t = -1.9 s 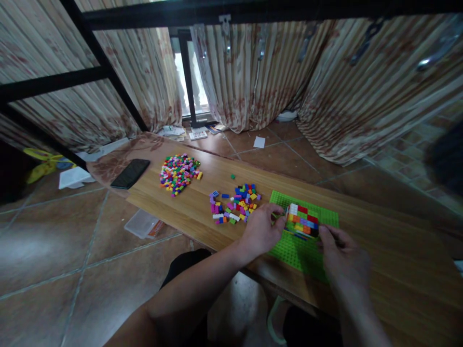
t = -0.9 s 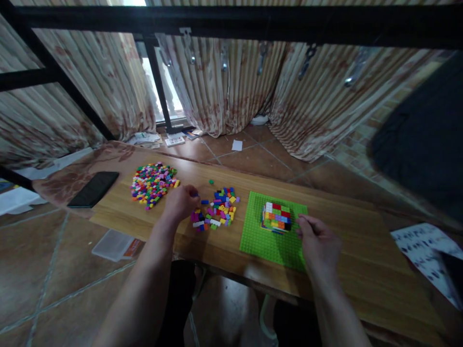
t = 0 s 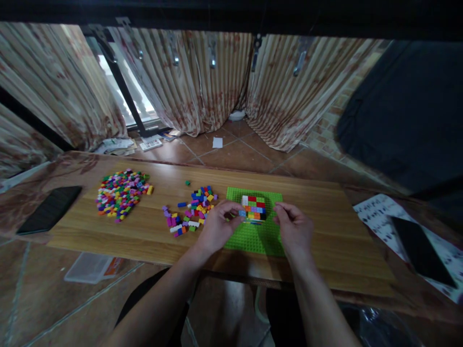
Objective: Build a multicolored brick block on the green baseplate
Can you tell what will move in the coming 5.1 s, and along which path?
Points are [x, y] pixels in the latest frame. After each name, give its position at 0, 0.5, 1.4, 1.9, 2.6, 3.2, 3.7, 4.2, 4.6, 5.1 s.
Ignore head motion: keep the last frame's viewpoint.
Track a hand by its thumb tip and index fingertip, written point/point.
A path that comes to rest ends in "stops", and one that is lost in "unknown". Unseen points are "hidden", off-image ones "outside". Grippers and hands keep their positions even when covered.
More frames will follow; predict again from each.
left hand: [243, 219]/[245, 215] [244, 218]/[246, 212] [246, 219]/[249, 210] [244, 212]/[243, 206] [246, 211]/[245, 207] [239, 203]/[241, 206] [244, 205]/[249, 200] [229, 204]/[239, 207] [211, 202]/[215, 203] [186, 230]/[196, 229]
right hand: [277, 205]/[274, 205] [276, 206]/[273, 206] [271, 206]/[267, 205] [267, 207]/[265, 206] [261, 210]/[261, 208] [270, 205]/[264, 208] [265, 206]/[262, 201] [246, 208]/[253, 190] [236, 212]/[244, 196] [244, 208]/[248, 197]

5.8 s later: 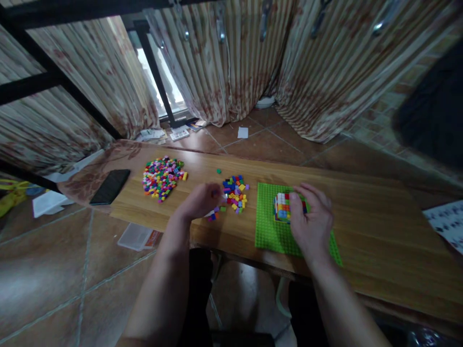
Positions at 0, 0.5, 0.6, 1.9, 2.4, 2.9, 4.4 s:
short white brick: [225, 197] [270, 198] [271, 198] [326, 192] [334, 198] [325, 176] [298, 195]
long white brick: [210, 213] [210, 213] [210, 213] hidden [282, 190] [275, 190] [280, 187]
left hand: [224, 200]/[223, 201] [272, 201]/[271, 198] [276, 205]/[276, 201] [207, 212]/[208, 213] [279, 197]/[291, 189] [277, 198]/[280, 186] [280, 189]/[286, 187]
right hand: [295, 196]/[293, 189] [265, 209]/[270, 191] [265, 210]/[269, 193] [323, 195]/[327, 182] [328, 202]/[335, 189] [320, 180]/[320, 169] [307, 195]/[296, 191]

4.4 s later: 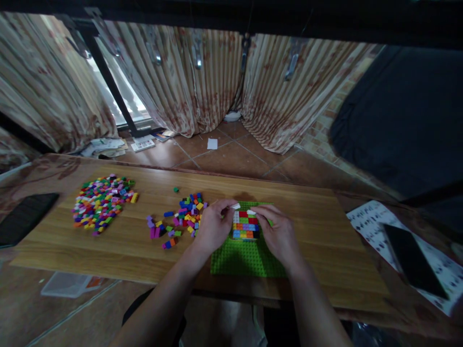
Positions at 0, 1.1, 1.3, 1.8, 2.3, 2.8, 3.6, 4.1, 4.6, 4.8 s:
long white brick: [235, 206] [243, 205] [245, 205] [247, 207] [247, 208] [247, 208] [246, 209] [247, 208] [256, 208] [256, 212]
left hand: [233, 209]/[240, 206] [245, 207]/[248, 205] [248, 209]/[252, 207] [249, 209]/[251, 206] [250, 211]/[252, 208] [250, 211]/[252, 208] [248, 212]/[249, 208] [247, 209]/[247, 205] [251, 213]/[253, 198] [251, 215]/[254, 200]
right hand: [257, 214]/[248, 210] [257, 214]/[246, 210] [256, 214]/[247, 212] [257, 210]/[254, 211] [257, 212]/[254, 212] [258, 213]/[253, 214] [255, 211]/[252, 209] [255, 211]/[253, 210] [261, 209]/[258, 202] [258, 214]/[255, 210]

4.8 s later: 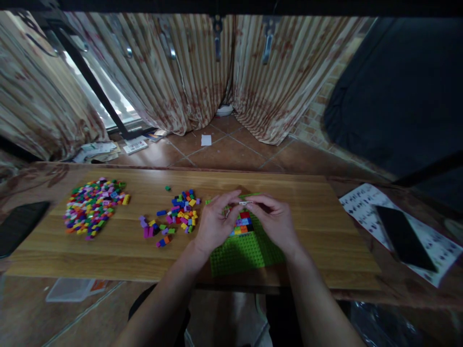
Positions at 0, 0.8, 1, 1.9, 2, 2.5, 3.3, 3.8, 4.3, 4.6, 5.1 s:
left hand: [241, 207]/[242, 192] [234, 205]/[240, 199] [234, 206]/[241, 200] [239, 205]/[246, 201] [238, 205]/[246, 201] [242, 208]/[246, 203] [244, 207]/[248, 207] [227, 194]/[232, 196] [211, 191]/[216, 193] [173, 192]/[175, 189] [186, 205]/[190, 206]
right hand: [247, 206]/[244, 202] [251, 212]/[249, 212] [252, 212]/[250, 210] [249, 212]/[245, 213] [249, 212]/[244, 213] [247, 212]/[245, 212] [246, 205]/[246, 207] [255, 203]/[251, 200] [248, 211]/[247, 205] stops

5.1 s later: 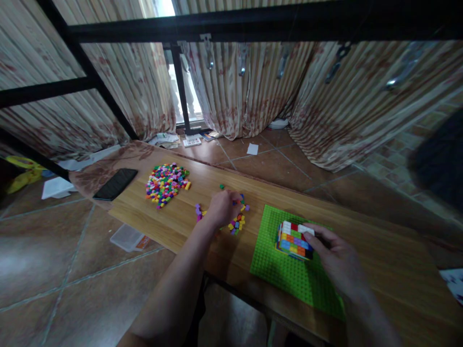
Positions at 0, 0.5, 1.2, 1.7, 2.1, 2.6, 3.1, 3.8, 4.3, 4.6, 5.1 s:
dark blue brick: hidden hidden hidden hidden [245, 196] [287, 219] [292, 221] [272, 209] [230, 203] [225, 198] [226, 197]
left hand: [239, 205]/[242, 207] [237, 210]/[241, 207] [229, 197]/[236, 192] [233, 198]/[235, 197] [246, 200]/[250, 202] [285, 220]/[296, 220] [292, 224]/[303, 224] [272, 212]/[278, 211] [226, 205]/[234, 204] [217, 202]/[224, 201] [204, 198]/[210, 197]
right hand: [304, 232]/[301, 226] [305, 232]/[301, 226] [305, 232]/[301, 226] [305, 232]/[301, 226] [306, 231]/[301, 224] [317, 227]/[304, 224] [316, 227]/[302, 224] [312, 230]/[302, 227] stops

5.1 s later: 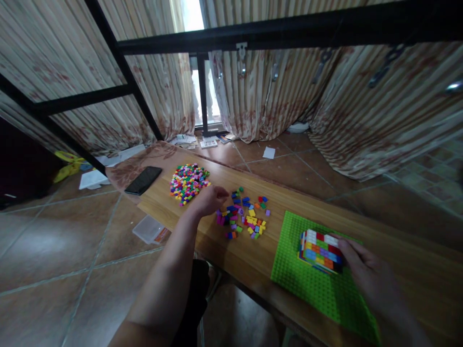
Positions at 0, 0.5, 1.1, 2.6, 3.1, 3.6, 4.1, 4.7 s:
left hand: [225, 199]/[230, 198] [213, 200]/[217, 201] [223, 208]/[225, 208] [236, 203]/[240, 205] [237, 211]/[241, 209] [235, 207]/[238, 207] [240, 198]/[246, 198] [244, 208]/[249, 205]
right hand: [338, 241]/[328, 238] [339, 240]/[328, 239] [340, 240]/[327, 240] [355, 237]/[331, 234] [348, 238]/[328, 237] stops

